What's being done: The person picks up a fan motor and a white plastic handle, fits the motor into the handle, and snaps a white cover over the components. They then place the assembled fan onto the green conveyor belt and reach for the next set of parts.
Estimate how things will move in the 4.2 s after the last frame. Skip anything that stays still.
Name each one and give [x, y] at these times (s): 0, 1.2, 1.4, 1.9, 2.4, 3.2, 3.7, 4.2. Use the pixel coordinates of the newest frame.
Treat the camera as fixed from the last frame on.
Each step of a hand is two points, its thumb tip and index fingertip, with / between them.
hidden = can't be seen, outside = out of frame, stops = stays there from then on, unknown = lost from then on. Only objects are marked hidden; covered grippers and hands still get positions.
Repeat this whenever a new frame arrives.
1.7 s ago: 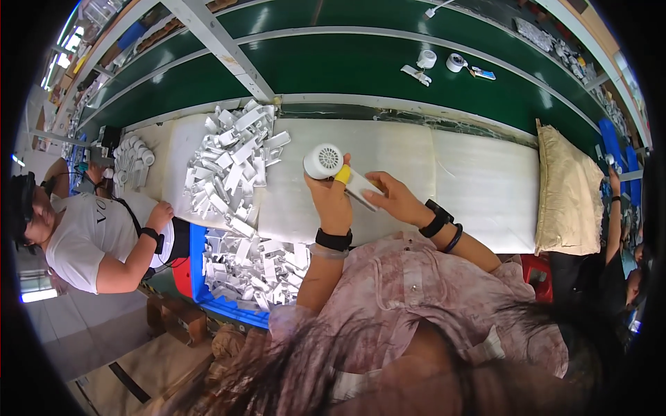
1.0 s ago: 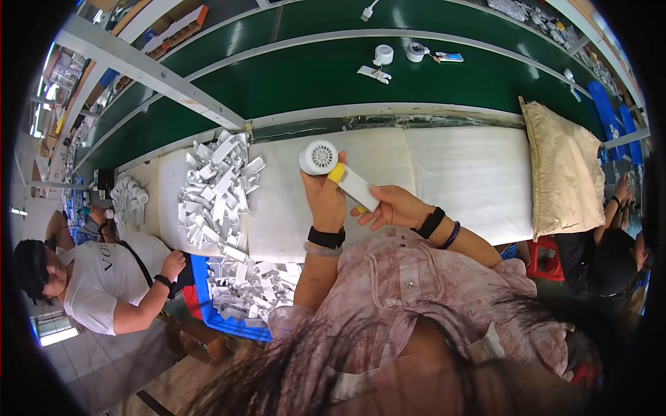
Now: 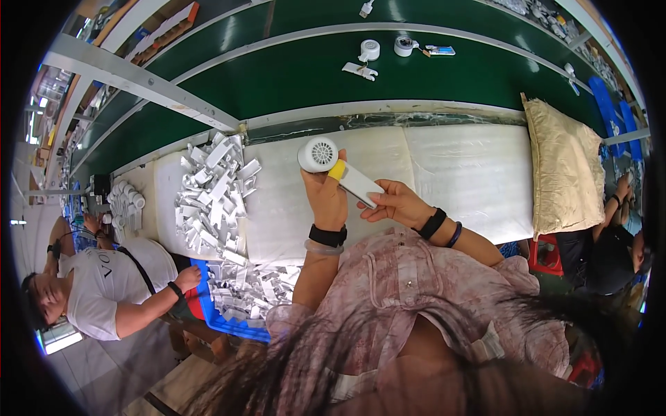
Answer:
white handheld fan with covered handle: [336, 168] [320, 189] [319, 190] [320, 193] [318, 190] [352, 161] [359, 157] [361, 154]
left hand: [337, 166]/[317, 149] [317, 185]/[305, 157] [318, 185]/[297, 156] [318, 188]/[296, 157] [307, 190]/[295, 158] [350, 157]/[337, 136] [358, 155]/[342, 137] [367, 162]/[352, 138]
right hand: [373, 192]/[363, 192] [363, 222]/[356, 200] [366, 217]/[355, 202] [366, 215]/[354, 202] [367, 223]/[360, 199] [394, 177]/[377, 176] stops

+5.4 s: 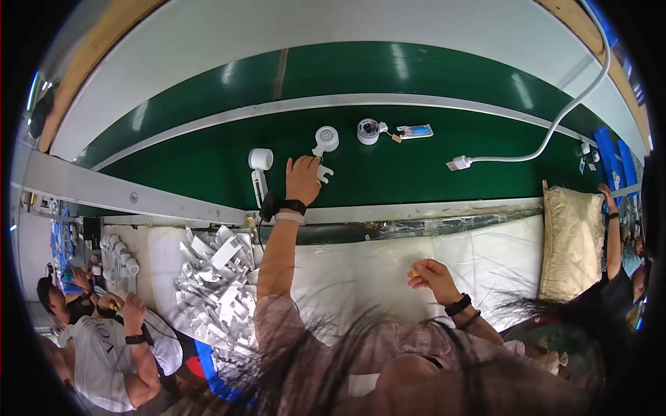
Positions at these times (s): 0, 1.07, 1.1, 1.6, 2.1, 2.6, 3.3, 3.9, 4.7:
white fan motor with open handle: [324, 154] [458, 392] [457, 392] [446, 378] [429, 372] [449, 375] [453, 367] stops
left hand: [315, 178]/[318, 160] [414, 353]/[429, 330] [413, 352]/[427, 329] [390, 333]/[393, 321] [410, 328]/[415, 311] [422, 333]/[431, 314] [427, 340]/[441, 321] [431, 338]/[444, 320] [439, 339]/[442, 321]
right hand: [420, 266]/[414, 267] [426, 343]/[420, 330] [426, 344]/[420, 332] [433, 347]/[429, 340] [433, 328]/[433, 317] [444, 334]/[447, 336] [446, 332]/[448, 334] [448, 330]/[451, 333] [448, 337]/[450, 338]

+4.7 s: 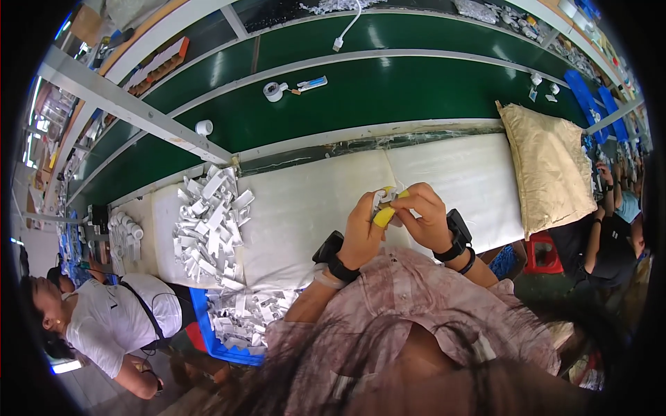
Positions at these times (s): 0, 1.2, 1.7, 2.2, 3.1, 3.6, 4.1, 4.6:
white fan motor with open handle: [386, 203] [389, 205] [383, 201] [327, 140] [253, 117] stops
white fan motor with open handle: [290, 88] [290, 88] [290, 88] [290, 88] [267, 71] [287, 53] hidden hidden
left hand: [386, 208]/[388, 194] [388, 210]/[391, 209] [382, 205]/[386, 206] [314, 127]/[319, 126] [253, 102]/[252, 99] [254, 76]/[255, 68] [391, 157]/[394, 145] [417, 194]/[419, 187]
right hand: [398, 209]/[397, 204] [395, 218]/[396, 205] [390, 207]/[389, 195] [381, 190]/[379, 180] [380, 199]/[380, 197] [373, 204]/[372, 203] [399, 178]/[388, 167] [399, 220]/[389, 218]

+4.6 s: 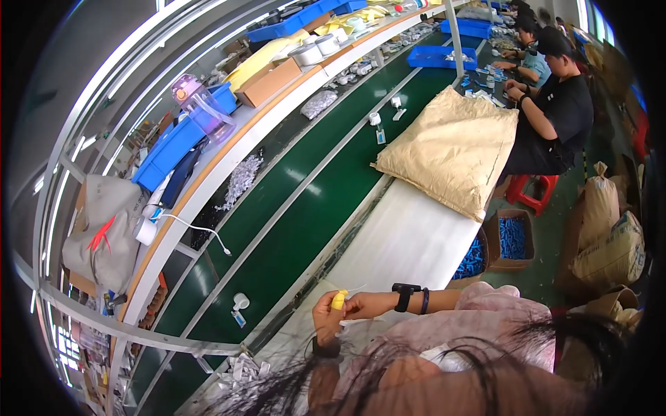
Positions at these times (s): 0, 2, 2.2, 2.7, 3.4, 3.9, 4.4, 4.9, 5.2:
white fan motor with open handle: [346, 317] [316, 356] [315, 350] [294, 355] [287, 349] [289, 348] [288, 347] [292, 345] [299, 338]
left hand: [337, 298]/[337, 292] [306, 346]/[309, 340] [311, 341]/[311, 336] [300, 345]/[298, 337] [308, 349]/[299, 336] [312, 349]/[304, 337] [309, 343]/[303, 334] [309, 343]/[307, 335] [307, 336]/[312, 329]
right hand: [345, 321]/[341, 324] [325, 332]/[328, 329] [327, 327]/[325, 325] [312, 335]/[305, 331] [312, 339]/[305, 338] [316, 339]/[308, 337] [316, 337]/[307, 336] [316, 337]/[309, 337] [316, 332]/[310, 329]

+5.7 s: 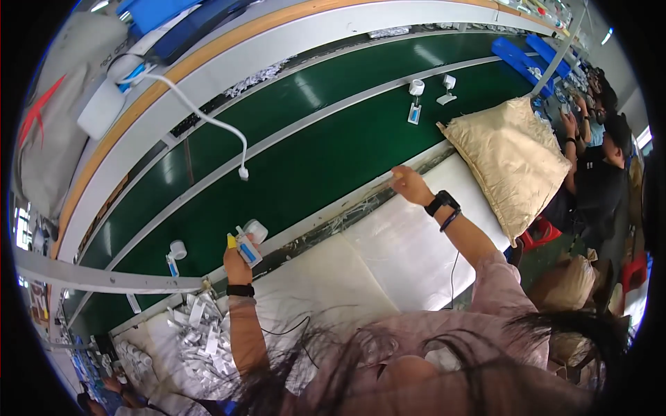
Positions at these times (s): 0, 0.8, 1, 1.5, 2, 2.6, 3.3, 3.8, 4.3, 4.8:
white fan motor with open handle: [250, 241] [221, 252] [210, 256] stops
white fan motor with open handle: [415, 99] [415, 99] [409, 111] [387, 157] [347, 235] [320, 338] [317, 399] [291, 405] outside outside
left hand: [227, 240]/[243, 238] [234, 266]/[221, 265] [262, 273]/[249, 268] [295, 284]/[294, 277] [332, 273]/[335, 263] [348, 289]/[344, 281] [328, 325]/[333, 323] [305, 319]/[306, 309] [317, 338]/[310, 318] [331, 342]/[326, 327]
right hand: [391, 184]/[392, 171] [405, 116]/[410, 118] [403, 121]/[404, 123] [390, 136]/[391, 132] [377, 212]/[378, 211] [352, 296]/[342, 288] [343, 306]/[351, 304] [333, 311]/[329, 306] [333, 335]/[326, 335] [340, 332]/[332, 335]

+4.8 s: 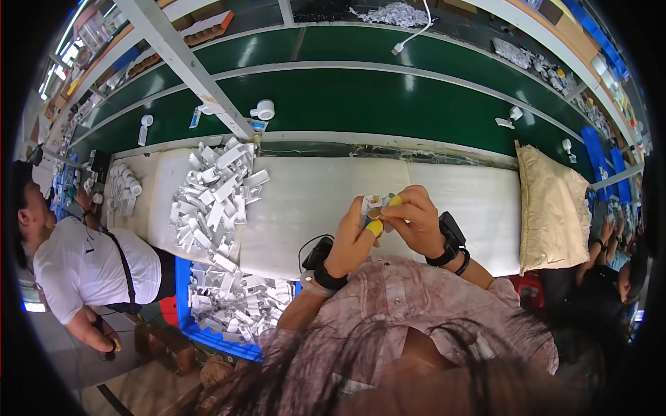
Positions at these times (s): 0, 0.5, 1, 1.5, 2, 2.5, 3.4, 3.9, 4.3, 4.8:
white fan motor with open handle: [376, 212] [373, 212] [375, 213] [375, 216] [377, 216] [377, 215] [378, 214] [370, 206] [344, 132] [311, 127]
left hand: [374, 222]/[380, 204] [376, 224]/[378, 200] [375, 222]/[377, 201] [380, 225]/[371, 195] [380, 227]/[372, 196] [378, 224]/[378, 201] [375, 222]/[380, 207] [357, 189]/[371, 190] [335, 120]/[343, 122] [289, 130]/[284, 123]
right hand: [386, 219]/[385, 211] [385, 220]/[385, 211] [385, 220]/[384, 212] [385, 225]/[387, 217] [387, 226]/[388, 218] [388, 225]/[386, 217] [383, 224]/[382, 214] [410, 194]/[409, 188] [446, 158]/[447, 150] [465, 120]/[465, 113]

